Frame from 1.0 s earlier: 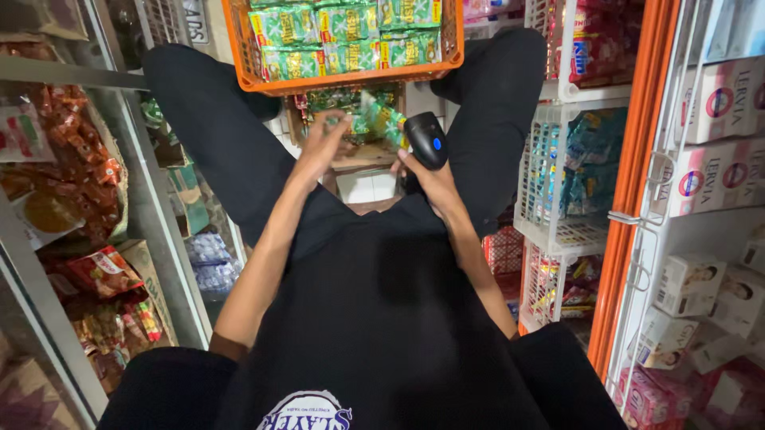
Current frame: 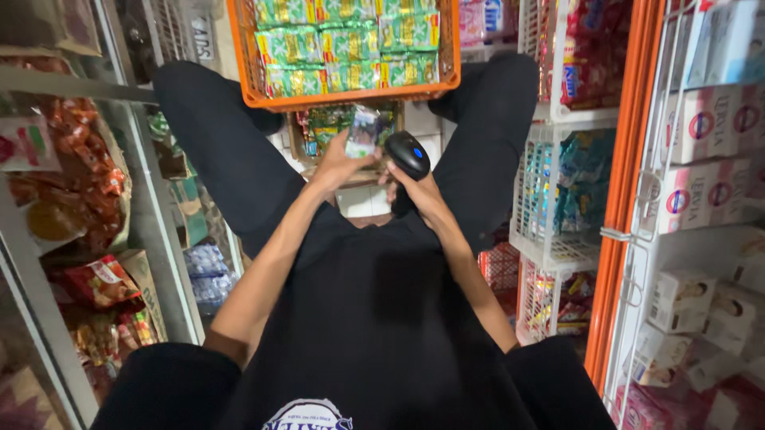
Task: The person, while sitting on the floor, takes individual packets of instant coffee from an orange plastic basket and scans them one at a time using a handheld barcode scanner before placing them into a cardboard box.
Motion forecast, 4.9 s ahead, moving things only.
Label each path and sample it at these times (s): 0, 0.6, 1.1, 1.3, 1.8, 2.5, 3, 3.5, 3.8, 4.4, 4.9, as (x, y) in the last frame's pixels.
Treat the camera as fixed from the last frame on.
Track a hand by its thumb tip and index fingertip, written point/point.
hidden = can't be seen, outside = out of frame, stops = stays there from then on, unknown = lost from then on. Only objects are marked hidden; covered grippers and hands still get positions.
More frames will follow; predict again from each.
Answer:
black handheld barcode scanner: (406, 155) (409, 154) (413, 146) (410, 147) (415, 144) (420, 147) (421, 148) (430, 148) (396, 182) (381, 247) (397, 137)
green sachet packet: (365, 131) (347, 82) (344, 39) (350, 44) (344, 40) stops
green sachet packet: hidden hidden hidden hidden hidden hidden (367, 152) (390, 148) (349, 159) (319, 189) (291, 119)
left hand: (377, 158)/(371, 136) (344, 92)/(347, 60) (347, 47)/(346, 9) (350, 60)/(359, 23) (374, 93)/(378, 68) (353, 160)/(355, 149) (359, 155)/(375, 144) (391, 173)/(401, 119) (351, 138)/(361, 114) (301, 160)/(321, 125) (291, 102)/(306, 80)
right hand: (389, 166)/(385, 166) (393, 161)/(388, 167) (400, 152)/(393, 157) (395, 153)/(389, 162) (401, 150)/(397, 151) (403, 152)/(402, 157) (402, 155)/(403, 159) (397, 153)/(419, 155) (369, 203)/(364, 180) (366, 265)/(367, 262) (381, 162)/(383, 166)

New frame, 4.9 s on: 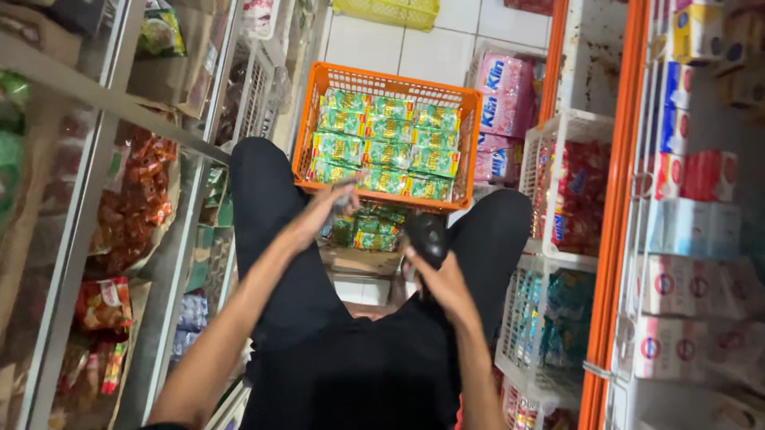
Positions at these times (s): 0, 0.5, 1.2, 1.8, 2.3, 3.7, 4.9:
black handheld barcode scanner: (427, 238) (443, 158) (469, 234) (463, 248) (417, 249) (457, 240) (453, 197)
green sachet packet: (344, 201) (339, 139) (343, 144) stops
green sachet packet: hidden hidden hidden hidden (385, 260) (373, 181) (408, 108)
left hand: (351, 189)/(365, 176) (360, 172)/(361, 133) (374, 225)/(374, 213) (360, 242)/(360, 234) (371, 298)/(375, 287) (372, 207)/(371, 163) (414, 131)/(419, 104)
right hand: (409, 254)/(408, 258) (418, 165)/(422, 172) (448, 235)/(447, 241) (444, 250)/(440, 260) (400, 258)/(402, 252) (432, 242)/(435, 240) (430, 202)/(434, 205)

